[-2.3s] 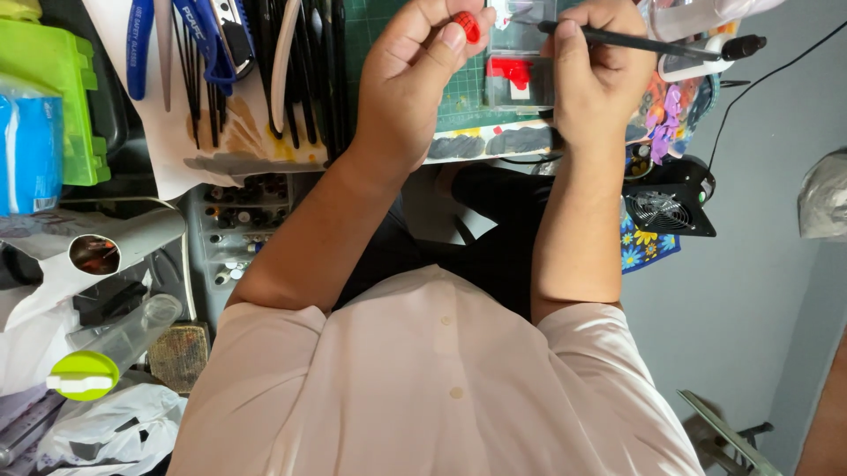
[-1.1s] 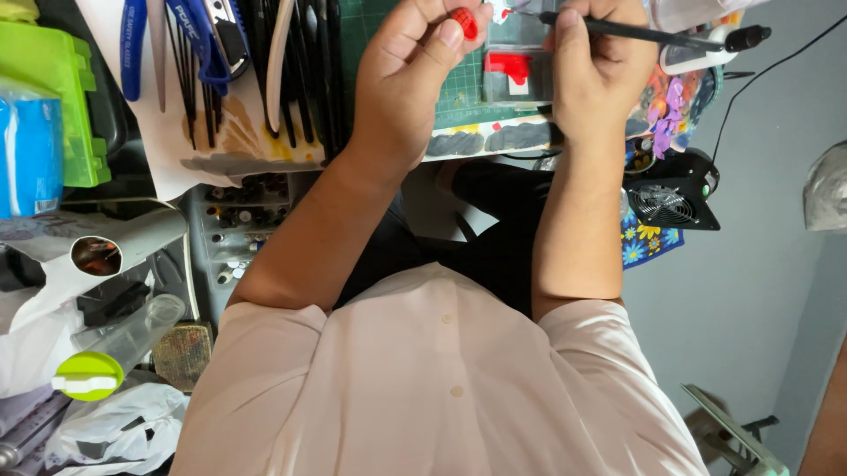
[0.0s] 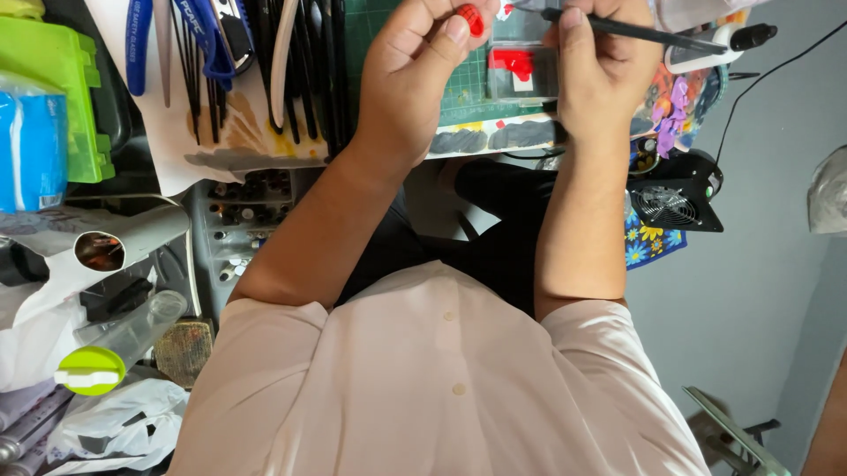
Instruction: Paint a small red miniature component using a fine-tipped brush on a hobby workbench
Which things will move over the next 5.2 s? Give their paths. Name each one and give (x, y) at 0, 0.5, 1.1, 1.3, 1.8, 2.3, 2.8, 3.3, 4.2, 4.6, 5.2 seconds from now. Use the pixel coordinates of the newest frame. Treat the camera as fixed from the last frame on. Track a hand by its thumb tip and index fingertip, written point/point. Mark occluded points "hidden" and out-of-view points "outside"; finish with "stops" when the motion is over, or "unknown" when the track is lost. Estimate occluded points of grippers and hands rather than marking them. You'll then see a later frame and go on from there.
small red miniature part: (470, 20) (477, 21) (479, 23) (479, 24) (481, 27) (477, 29) (481, 30) (489, 42) (550, 166) stops
black fine-tipped paintbrush: (630, 30) (629, 27) (637, 29) (636, 29) (664, 34) (652, 76) (646, 73) (677, 127) (661, 322) (638, 320) (641, 317)
left hand: (459, 25)/outside (467, 24)/outside (470, 26)/(491, 3) (470, 27)/(490, 5) (470, 29)/(494, 9) (467, 34)/(489, 6) (471, 34)/(493, 6) (484, 46)/(506, 22) (534, 174)/(553, 142) (533, 171)/(546, 140) (536, 175)/(545, 145)
right hand: (576, 7)/(563, 24) (575, 5)/(564, 21) (580, 4)/(567, 23) (579, 5)/(566, 32) (604, 10)/(594, 25) (609, 53)/(600, 64) (607, 49)/(598, 64) (646, 109)/(655, 98) (606, 268)/(612, 254) (595, 250)/(599, 238) (597, 243)/(603, 233)

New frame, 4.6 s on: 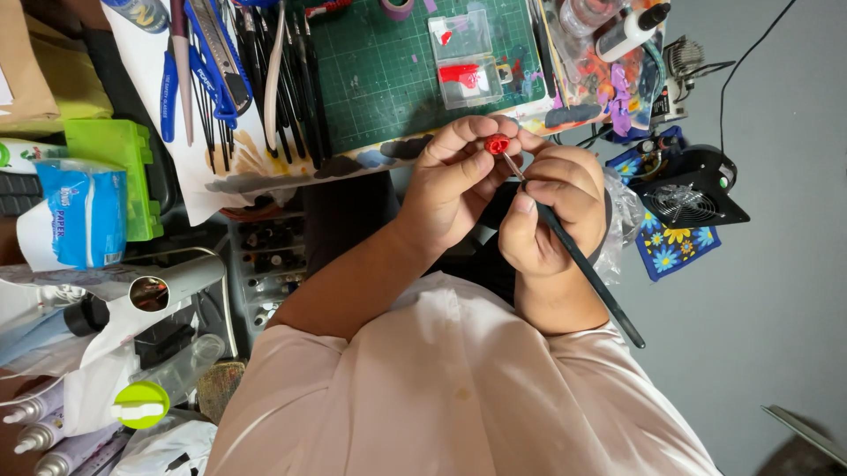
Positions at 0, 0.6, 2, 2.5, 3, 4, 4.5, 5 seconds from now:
black fine-tipped paintbrush: (574, 250) (572, 244) (580, 237) (585, 234) (580, 233) (606, 222) (643, 213) (600, 230)
right hand: (521, 192)/(530, 187) (518, 184)/(528, 179) (520, 178)/(528, 174) (521, 179)/(528, 174) (523, 176)/(531, 171) (541, 180)/(547, 174) (595, 182)/(602, 173) (539, 184)/(549, 179)

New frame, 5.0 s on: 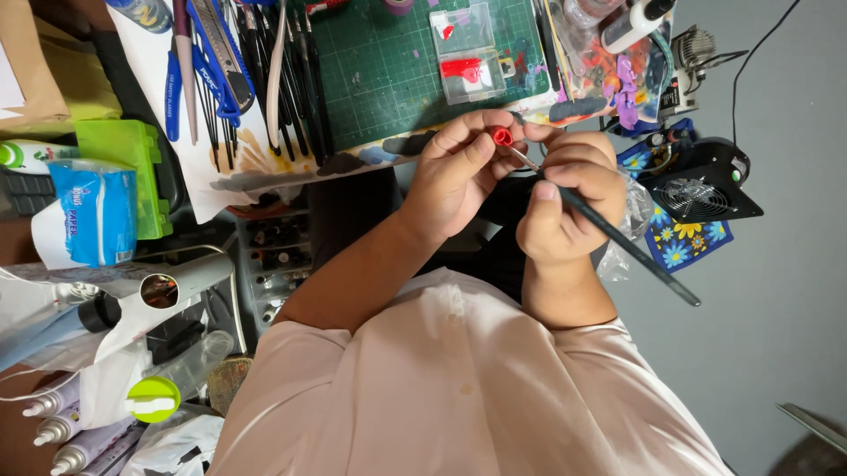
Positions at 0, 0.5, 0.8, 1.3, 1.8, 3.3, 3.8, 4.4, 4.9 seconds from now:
small red miniature part: (502, 136) (501, 135) (502, 136) (501, 137) (499, 138) (487, 130) (442, 90) (435, 90) (432, 84)
black fine-tipped paintbrush: (602, 225) (583, 227) (579, 226) (580, 224) (589, 219) (650, 201) (640, 180) (590, 161) (591, 157)
left hand: (487, 139)/(506, 118) (486, 140)/(503, 121) (488, 140)/(505, 120) (487, 141)/(504, 122) (485, 142)/(501, 123) (477, 129)/(493, 108) (440, 88)/(455, 64) (428, 87)/(451, 74) (427, 81)/(449, 68)
right hand: (540, 179)/(551, 174) (527, 170)/(534, 165) (525, 170)/(532, 163) (525, 169)/(531, 164) (528, 168)/(532, 162) (605, 170)/(611, 164) (593, 151)/(599, 143) (554, 161)/(554, 157) (550, 158)/(552, 154)

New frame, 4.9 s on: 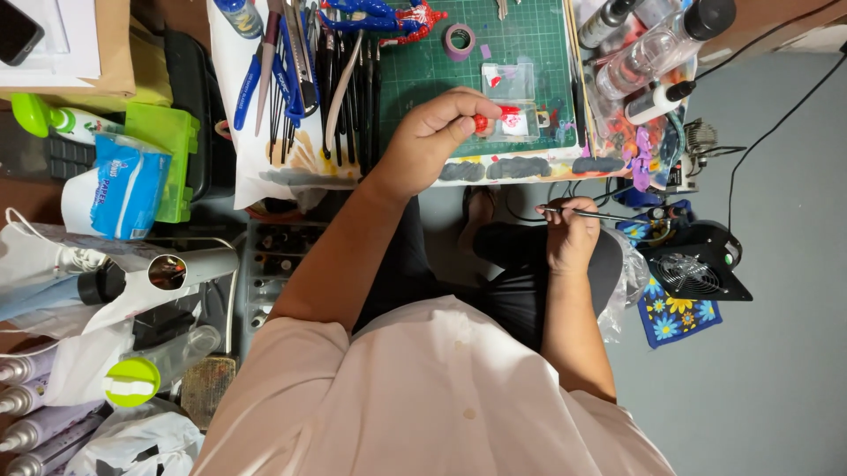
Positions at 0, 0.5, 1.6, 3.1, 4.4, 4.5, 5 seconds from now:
left hand: (475, 120)/(497, 112) (473, 121)/(496, 119) (472, 121)/(496, 117) (497, 117)/(486, 109) (492, 118)/(478, 109) stops

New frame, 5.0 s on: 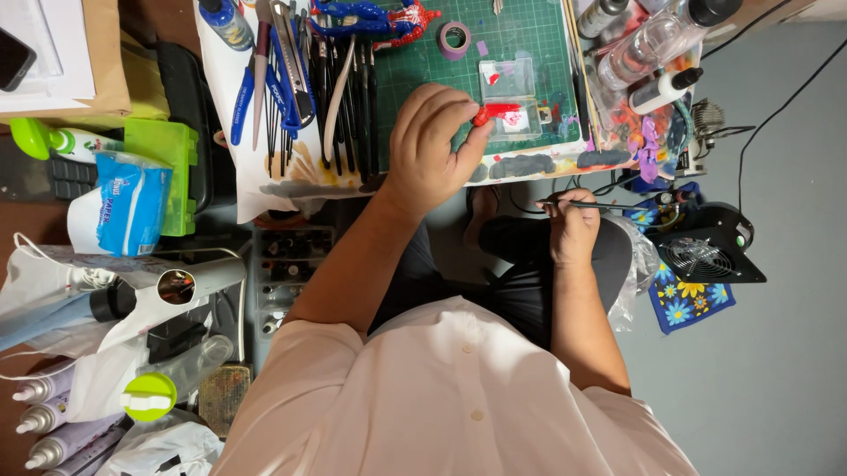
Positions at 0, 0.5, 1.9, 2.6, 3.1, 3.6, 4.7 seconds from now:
small red miniature part: (480, 118) (477, 114) (451, 90) (441, 87) (444, 89) stops
left hand: (489, 116)/(473, 110) (484, 114)/(474, 100) (443, 92)/(461, 79) (434, 88)/(452, 74) (434, 87)/(451, 74) (434, 87)/(451, 71) (437, 88)/(458, 76)

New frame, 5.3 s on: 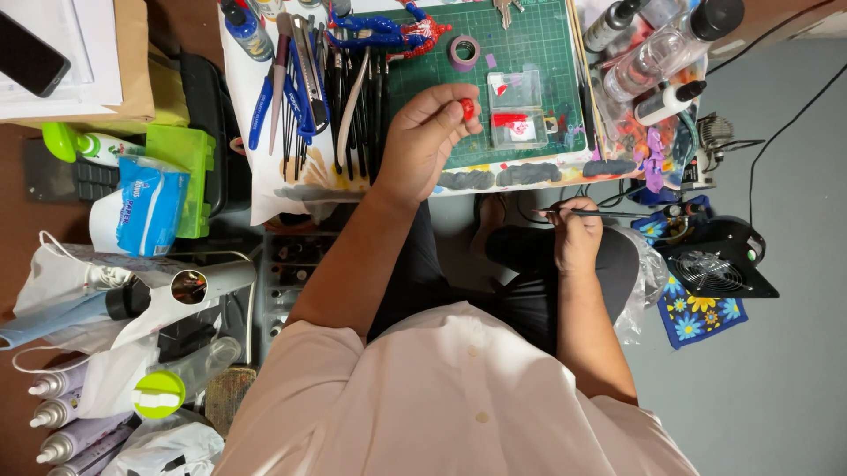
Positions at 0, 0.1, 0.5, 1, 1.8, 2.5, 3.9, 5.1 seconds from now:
small red miniature part: (466, 110) (470, 111) (469, 113) (465, 110) (514, 183) (464, 146) (516, 205) (517, 206)
black fine-tipped paintbrush: (605, 214) (605, 214) (606, 214) (607, 215) (646, 237) (598, 129) (617, 276) (617, 279)
left hand: (460, 110)/(473, 92) (464, 113)/(474, 93) (463, 114)/(476, 93) (455, 108)/(473, 98) (507, 166)/(530, 169) (455, 134)/(478, 138) (507, 188)/(537, 192) (510, 189)/(539, 193)
right hand: (565, 207)/(566, 208) (564, 207)/(566, 208) (564, 208)/(566, 208) (565, 209)/(566, 209) (609, 227)/(610, 212) (551, 120)/(552, 122) (558, 245)/(569, 235) (551, 239)/(558, 233)

